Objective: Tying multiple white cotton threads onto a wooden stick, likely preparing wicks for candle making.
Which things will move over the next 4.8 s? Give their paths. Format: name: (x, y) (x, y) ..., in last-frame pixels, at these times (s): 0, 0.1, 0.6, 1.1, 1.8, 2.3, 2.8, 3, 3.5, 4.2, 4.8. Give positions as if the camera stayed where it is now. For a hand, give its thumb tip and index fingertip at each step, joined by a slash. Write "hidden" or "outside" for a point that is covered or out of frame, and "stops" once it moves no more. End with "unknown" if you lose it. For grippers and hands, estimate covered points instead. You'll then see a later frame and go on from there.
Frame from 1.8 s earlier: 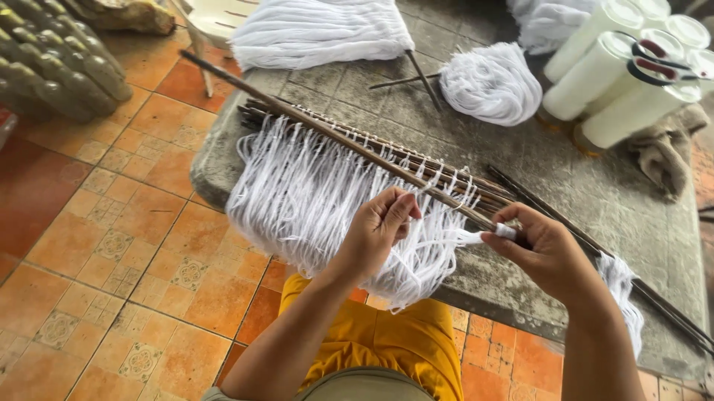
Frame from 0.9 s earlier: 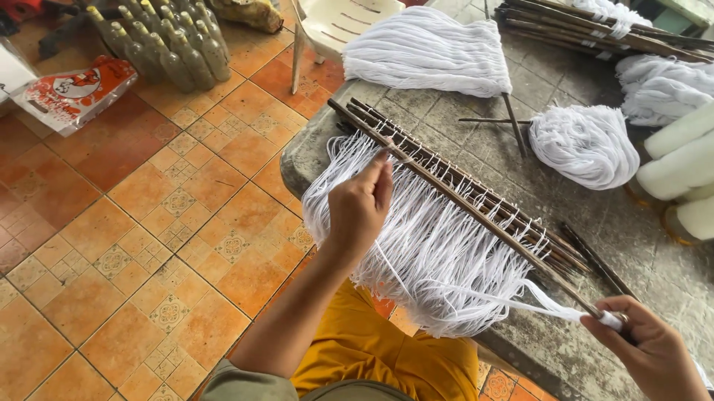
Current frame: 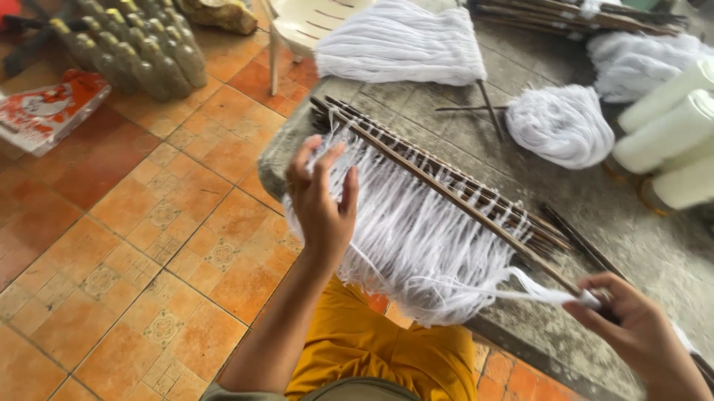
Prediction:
long wooden stick with white thread loops: (463, 207) (450, 194) (432, 145) (407, 145) (427, 141) (427, 142) (428, 143) (429, 158) (458, 186) (469, 194) (430, 143)
left hand: (353, 166)/(341, 147) (393, 198)/(392, 190) (539, 276)/(546, 269) (519, 267)/(520, 266) (529, 275)/(517, 264) (489, 231)/(491, 220) (515, 264)/(506, 264) (469, 214)/(471, 218) (378, 169)/(373, 156) (361, 158)/(359, 140) (544, 276)/(546, 272)
right hand: (569, 314)/(567, 298) (563, 301)/(565, 292) (558, 280)/(559, 273) (545, 285)/(546, 277) (545, 281)/(546, 265) (545, 282)/(548, 281) (542, 279)/(543, 278) (546, 292)/(543, 285) (575, 302)/(568, 288) (588, 309)/(582, 298) (562, 280)/(560, 278)

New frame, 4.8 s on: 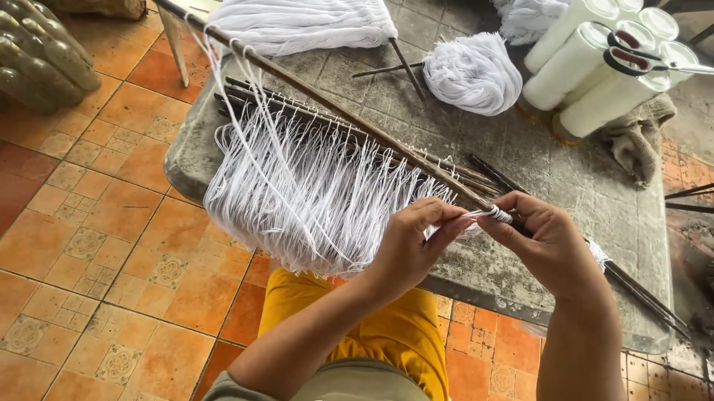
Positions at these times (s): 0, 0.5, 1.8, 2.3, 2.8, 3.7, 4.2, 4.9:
long wooden stick with white thread loops: (335, 111) (357, 141) (382, 156) (395, 152) (373, 122) (329, 141) (360, 148) (363, 150)
left hand: (465, 226)/(467, 222) (320, 147)/(337, 156) (302, 153)/(299, 153) (400, 330)/(394, 318) outside/(419, 393) (446, 220)/(453, 219) (292, 156)/(295, 141) (318, 162)/(302, 135)
right hand: (483, 225)/(482, 224) (489, 239)/(488, 234) (507, 237)/(506, 234) (513, 236)/(508, 230) (497, 229)/(495, 222) (467, 234)/(468, 231) (488, 240)/(486, 225) (489, 236)/(488, 223)

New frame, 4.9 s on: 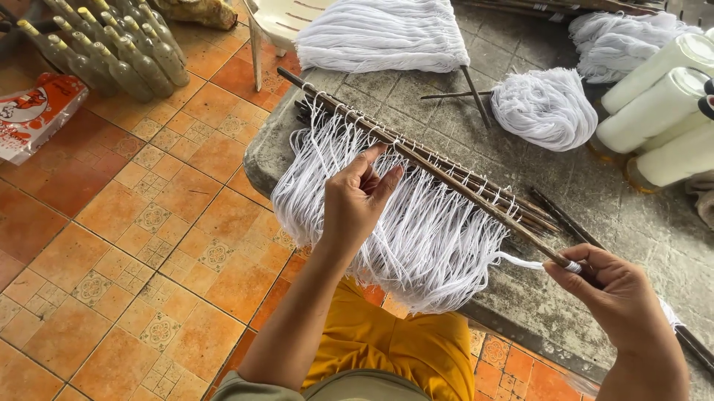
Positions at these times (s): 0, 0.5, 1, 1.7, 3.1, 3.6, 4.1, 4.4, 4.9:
long wooden stick with white thread loops: (431, 170) (433, 176) (436, 184) (441, 168) (453, 164) (404, 121) (395, 120) (392, 135) (387, 119)
left hand: (396, 176)/(383, 150) (402, 180)/(371, 142) (394, 172)/(388, 170) (381, 169)/(401, 190) (389, 174)/(373, 154) (535, 259)/(537, 250) (515, 256)/(517, 254) (491, 229)/(493, 235) (509, 252)/(513, 248)
right hand: (552, 275)/(553, 261) (550, 276)/(550, 263) (556, 280)/(557, 266) (559, 276)/(563, 264) (572, 273)/(574, 264) (553, 256)/(553, 231) (536, 247)/(533, 234) (529, 249)/(526, 240) (526, 247)/(526, 234)

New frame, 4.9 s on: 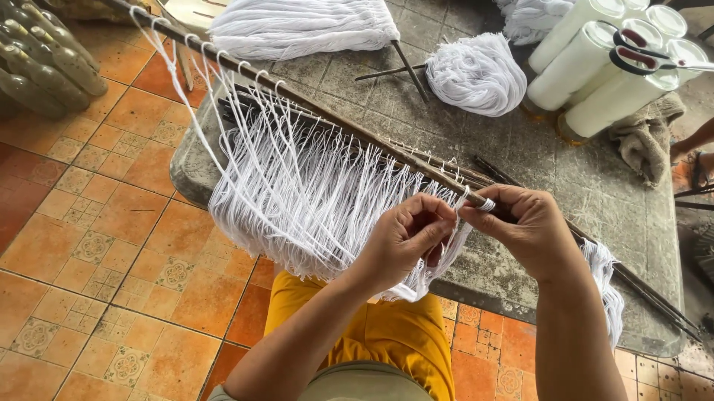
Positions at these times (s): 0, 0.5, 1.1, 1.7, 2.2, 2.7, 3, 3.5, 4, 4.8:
long wooden stick with white thread loops: (307, 107) (301, 117) (330, 133) (320, 139) (306, 138) (325, 104) (258, 121) (265, 128) (296, 139) (294, 134)
left hand: (448, 229)/(451, 224) (417, 209)/(418, 204) (293, 159)/(297, 148) (370, 186)/(355, 171) (299, 163)/(297, 165) (289, 276)/(287, 297) (360, 329)/(325, 334) (405, 229)/(409, 228) (290, 179)/(299, 173) (327, 183)/(332, 185)
right hand: (466, 220)/(465, 207) (457, 222)/(456, 214) (464, 224)/(461, 216) (461, 234)/(462, 213) (483, 236)/(483, 224) (512, 213)/(513, 209) (457, 227)/(455, 219) (434, 226)/(434, 216) (445, 224)/(444, 216) (445, 225)/(444, 221)

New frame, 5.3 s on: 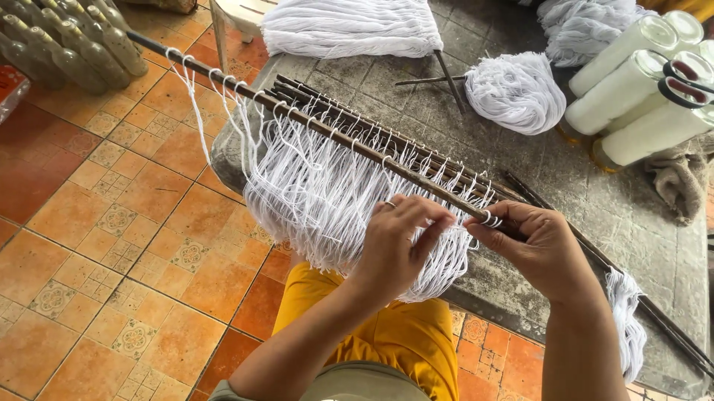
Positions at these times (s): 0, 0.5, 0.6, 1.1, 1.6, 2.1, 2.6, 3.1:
long wooden stick with white thread loops: (318, 127) (323, 125) (320, 124) (336, 110) (343, 114) (344, 117) (354, 132) (357, 130)
left hand: (446, 226)/(448, 221) (426, 219)/(420, 207) (469, 243)/(458, 212) (426, 216)/(419, 195) (435, 214)/(420, 172) (411, 199)/(403, 165) (375, 179)/(372, 144) (337, 162)/(310, 119)
right hand: (471, 233)/(471, 229) (472, 234)/(470, 228) (472, 233)/(469, 225) (498, 217)/(485, 201) (522, 208)/(494, 204) (520, 208)/(497, 206) (520, 212)/(498, 210) (524, 213)/(502, 211)

